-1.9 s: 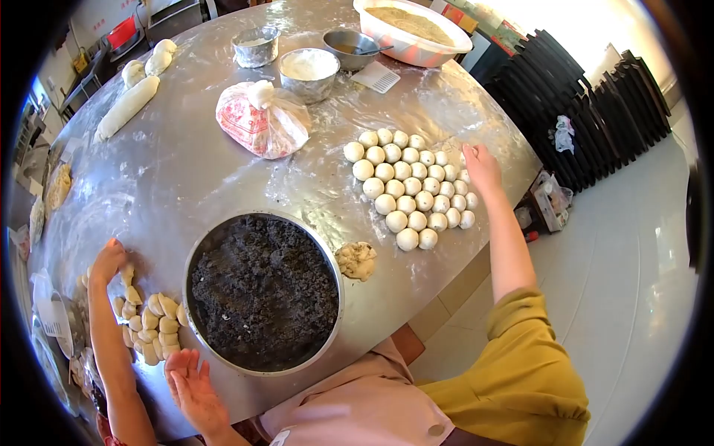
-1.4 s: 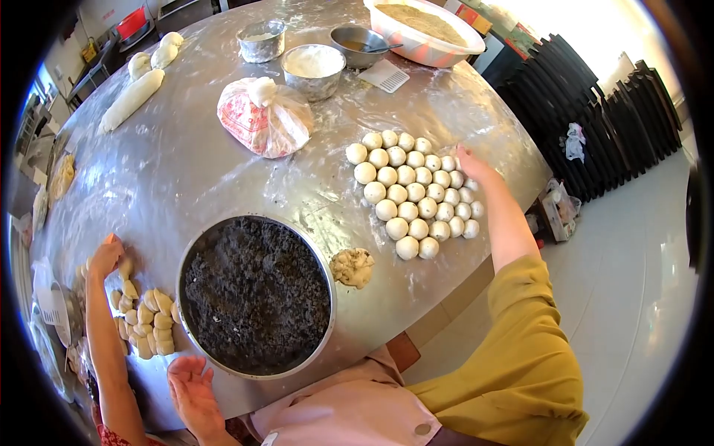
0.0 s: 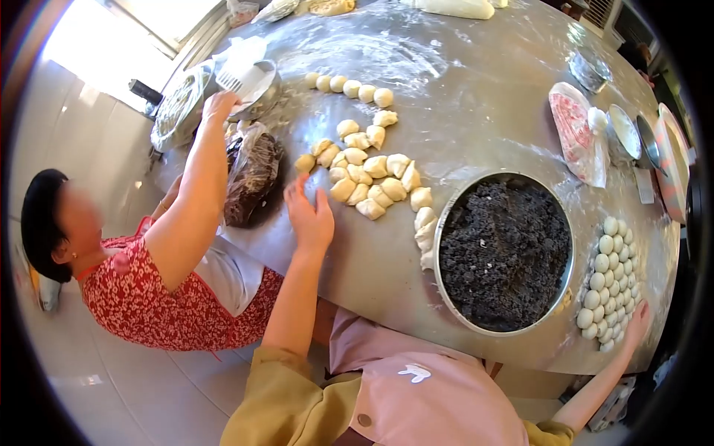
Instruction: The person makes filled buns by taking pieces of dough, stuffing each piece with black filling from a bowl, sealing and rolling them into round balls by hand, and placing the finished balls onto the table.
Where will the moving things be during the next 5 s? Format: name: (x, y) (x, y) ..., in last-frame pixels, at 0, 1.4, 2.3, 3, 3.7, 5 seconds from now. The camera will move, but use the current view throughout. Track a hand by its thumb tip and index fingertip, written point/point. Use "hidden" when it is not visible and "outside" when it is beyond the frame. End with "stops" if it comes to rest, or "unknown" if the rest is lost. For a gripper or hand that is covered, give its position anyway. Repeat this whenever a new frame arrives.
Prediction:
pale dough piece: (305, 164) (345, 253) (468, 267) (505, 260) (500, 255) (529, 261)
lump of black filling: hidden hidden (528, 236) (521, 261) (503, 258) hidden
left hand: (318, 191)/(306, 176) (357, 251)/(335, 223) (477, 250)/(486, 250) (507, 243)/(518, 243) (502, 237)/(513, 239) (528, 266)/(537, 244)
right hand: (642, 304)/(645, 302) (501, 219)/(495, 186) (520, 245)/(524, 231) (519, 268)/(522, 251) (536, 263)/(539, 233) (559, 260)/(548, 234)

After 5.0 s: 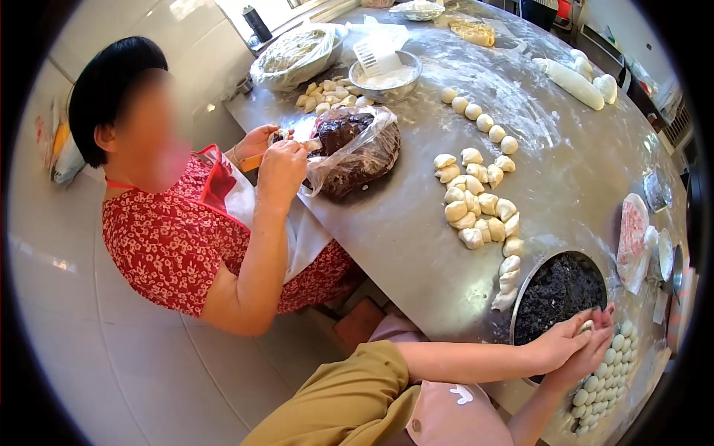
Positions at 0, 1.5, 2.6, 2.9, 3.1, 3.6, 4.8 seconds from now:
pale dough piece: (586, 328) (570, 299) (570, 331) (546, 335) (537, 346) (533, 344) (585, 437)
left hand: (586, 330)/(594, 317) (592, 288)/(588, 313) (599, 316)/(616, 302) (590, 298)/(606, 296) (593, 312)/(594, 333) (591, 314)/(590, 336) (518, 262)/(529, 259)
right hand: (605, 333)/(602, 312) (609, 335)/(618, 298) (598, 345)/(579, 320) (597, 332)/(579, 319) (593, 334)/(566, 328) (600, 337)/(576, 320) unknown

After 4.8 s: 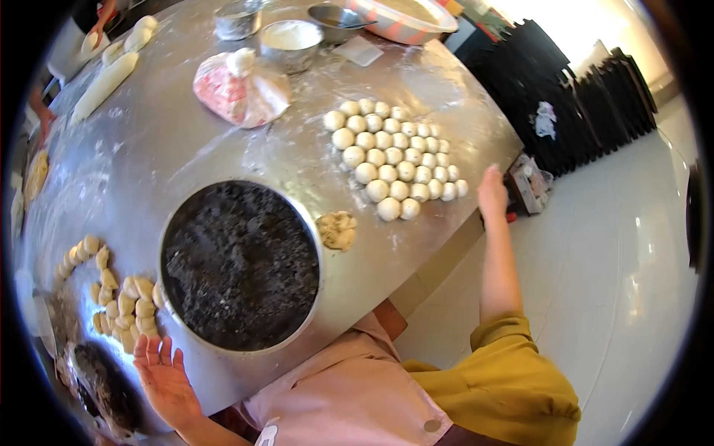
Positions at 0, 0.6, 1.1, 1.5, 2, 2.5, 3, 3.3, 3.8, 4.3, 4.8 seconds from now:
pale dough piece: (98, 322) (98, 322) (124, 366) (144, 371) (169, 377) (170, 394) (238, 307) (217, 295) (197, 297) (208, 301) (217, 303)
lump of black filling: hidden hidden hidden hidden hidden (204, 281) (210, 304) (187, 303) (192, 301) (202, 303) (208, 305)
left hand: (136, 363)/(142, 334) (100, 333)/(90, 337) (126, 371)/(116, 366) (153, 368)/(151, 364) (171, 370)/(144, 367) (151, 390)/(156, 376) (197, 292)/(215, 274) (183, 291)/(191, 273) (169, 294)/(176, 278) (187, 296)/(198, 280) (192, 294)/(204, 274)
right hand: (491, 166)/(489, 170) (275, 238)/(267, 244) (287, 225)/(282, 222) (218, 252)/(208, 238) (188, 299)/(171, 278) (206, 292)/(198, 277) (214, 310)/(190, 292) (203, 304)/(180, 291) (216, 266)/(197, 250) (211, 345)/(179, 274) (207, 290)/(197, 288)

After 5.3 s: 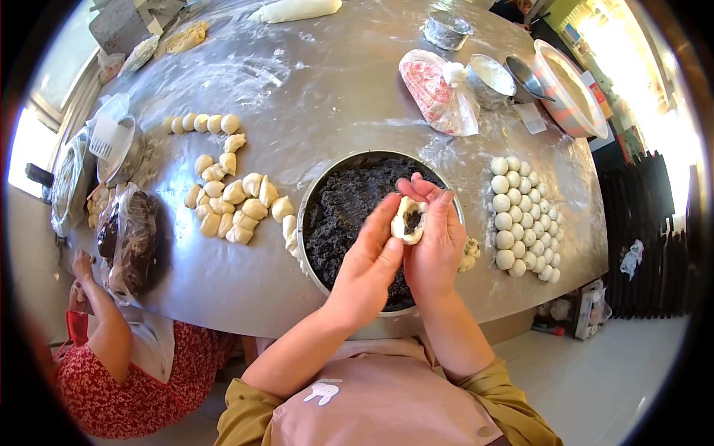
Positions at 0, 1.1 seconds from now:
left hand: (396, 233)/(399, 201) (402, 338)/(355, 220)
right hand: (447, 196)/(415, 184) (345, 211)/(357, 154)

